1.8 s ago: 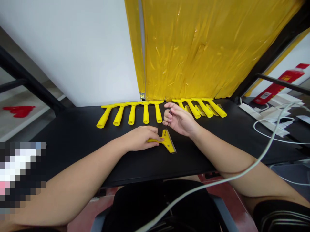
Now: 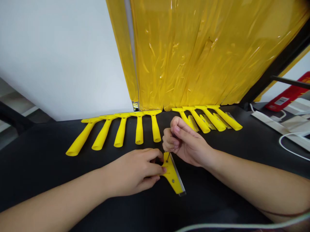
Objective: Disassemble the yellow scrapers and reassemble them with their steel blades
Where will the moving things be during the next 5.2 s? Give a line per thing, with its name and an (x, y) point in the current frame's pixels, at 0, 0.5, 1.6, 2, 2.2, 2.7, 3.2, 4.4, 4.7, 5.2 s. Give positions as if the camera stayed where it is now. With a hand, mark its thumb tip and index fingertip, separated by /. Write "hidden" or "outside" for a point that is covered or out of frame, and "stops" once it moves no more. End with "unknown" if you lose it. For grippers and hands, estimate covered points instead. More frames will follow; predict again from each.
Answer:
small dark-handled screwdriver: (170, 150) (176, 142) (169, 151) (178, 143) (170, 144) (171, 143) (177, 140) (193, 151) (193, 155) (180, 166)
right hand: (172, 127)/(178, 134) (176, 121)/(167, 132) (172, 127)/(174, 134) (175, 124)/(173, 136) (172, 125)/(172, 136) (173, 122)/(171, 136) (174, 120)/(169, 134) (195, 126)/(194, 142) (192, 135)/(196, 149) (181, 157)/(187, 156)

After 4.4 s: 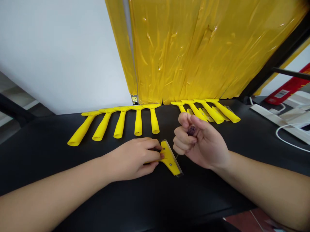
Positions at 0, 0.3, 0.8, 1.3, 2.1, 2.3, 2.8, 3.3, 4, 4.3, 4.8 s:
small dark-handled screwdriver: (188, 137) (187, 140) (174, 150) (175, 154) (177, 153) (178, 151) (180, 147) (177, 151) (185, 153) (183, 144) (186, 147)
yellow clamp plate with steel blade: (175, 159) (176, 162) (177, 163) (176, 164) (177, 165) (180, 170) (179, 168) (178, 166) (181, 172) (178, 166) (180, 171)
right hand: (189, 113)/(189, 129) (187, 121)/(191, 136) (176, 141)/(182, 142) (172, 153)/(177, 149) (181, 150)/(183, 143) (181, 145)/(178, 149) (182, 139)/(183, 142) (180, 142)/(181, 150) (183, 136)/(179, 149) (182, 118)/(183, 146) (183, 126)/(179, 150)

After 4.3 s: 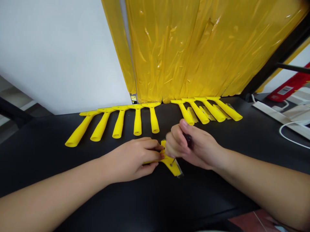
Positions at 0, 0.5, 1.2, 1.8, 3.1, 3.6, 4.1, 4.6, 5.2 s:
yellow scraper: (163, 157) (163, 156) (162, 157) (162, 157) (162, 155) (162, 144) (161, 143) (151, 128) (155, 131)
small dark-handled screwdriver: (185, 144) (187, 149) (181, 143) (184, 144) (191, 128) (182, 135) (181, 131) (184, 128) (184, 123)
yellow clamp plate with steel blade: (179, 167) (181, 172) (179, 168) (180, 171) (179, 173) (171, 159) stops
left hand: (157, 163)/(164, 164) (157, 163)/(163, 164) (156, 163)/(163, 163) (157, 163)/(162, 164) (156, 160)/(160, 160) (156, 153)/(161, 151) (155, 150)/(164, 146) (147, 136)/(150, 130) (150, 141)/(153, 136)
right hand: (183, 117)/(185, 147) (184, 126)/(180, 151) (184, 129)/(185, 139) (188, 136)/(180, 142) (185, 107)/(190, 114) (167, 140)/(168, 131) (165, 139)/(165, 137) (169, 135)/(171, 135) (172, 124)/(170, 126)

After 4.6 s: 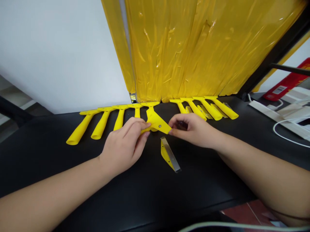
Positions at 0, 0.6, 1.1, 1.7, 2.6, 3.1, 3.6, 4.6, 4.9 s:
yellow scraper: (150, 126) (154, 129) (153, 130) (153, 130) (147, 127) (148, 128) (150, 130) (148, 130) (140, 125)
small dark-handled screwdriver: (182, 125) (182, 121) (180, 130) (176, 132) (188, 159) (189, 143) (193, 133) (191, 132) (171, 151)
yellow clamp plate with steel blade: (169, 155) (169, 155) (169, 155) (169, 155) (165, 149) (169, 128) (175, 114) (178, 111) (179, 113)
left hand: (147, 134)/(149, 127) (149, 138)/(152, 133) (150, 137)/(151, 134) (151, 139)/(153, 134) (146, 134)/(144, 132) (146, 135)/(145, 132) (147, 137)/(145, 136) (145, 135)/(147, 132) (140, 128)/(142, 123)
right hand: (168, 132)/(169, 133) (170, 121)/(168, 124) (166, 136)/(166, 129) (166, 137)/(163, 137) (173, 174)/(175, 173) (177, 147)/(173, 144) (174, 132)/(175, 127) (175, 131)/(177, 127) (169, 158)/(162, 159)

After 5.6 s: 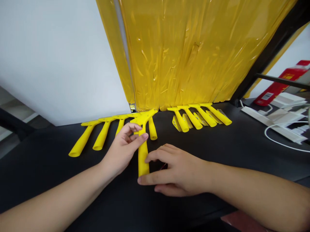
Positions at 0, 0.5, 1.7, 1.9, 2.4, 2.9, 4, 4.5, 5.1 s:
yellow scraper: (143, 143) (153, 133) (165, 121) (165, 121) (165, 121) (166, 121) stops
left hand: (147, 135)/(140, 131) (152, 143)/(151, 122) (155, 163)/(163, 164) (155, 163)/(163, 164) (155, 164)/(163, 165) (155, 164)/(163, 166) (171, 142)/(173, 131) (172, 141)/(174, 133) (174, 143)/(178, 132)
right hand: (156, 189)/(140, 183) (160, 164)/(156, 161) (168, 135)/(168, 132) (168, 135)/(167, 131) (168, 135)/(166, 131) (168, 135)/(165, 131) (187, 131)/(185, 124) stops

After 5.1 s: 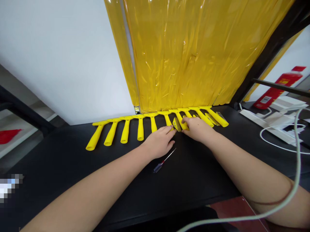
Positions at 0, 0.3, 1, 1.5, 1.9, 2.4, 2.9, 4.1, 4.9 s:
yellow scraper: (154, 124) (154, 124) (154, 124) (154, 124) (154, 124) (152, 128) (155, 131) (136, 135) (141, 138)
left hand: (173, 141)/(177, 132) (175, 142)/(176, 131) (172, 138)/(174, 130) (148, 143)/(150, 134) (147, 143)/(150, 134) (148, 142)/(150, 135) (148, 143)/(151, 140) (143, 136)/(144, 132) (148, 140)/(144, 129)
right hand: (184, 130)/(182, 124) (184, 130)/(183, 124) (186, 128)/(186, 120) (163, 139)/(160, 130) (157, 143)/(153, 134) (156, 144)/(154, 137) (159, 145)/(159, 140) (157, 164)/(154, 161) (168, 164)/(165, 163)

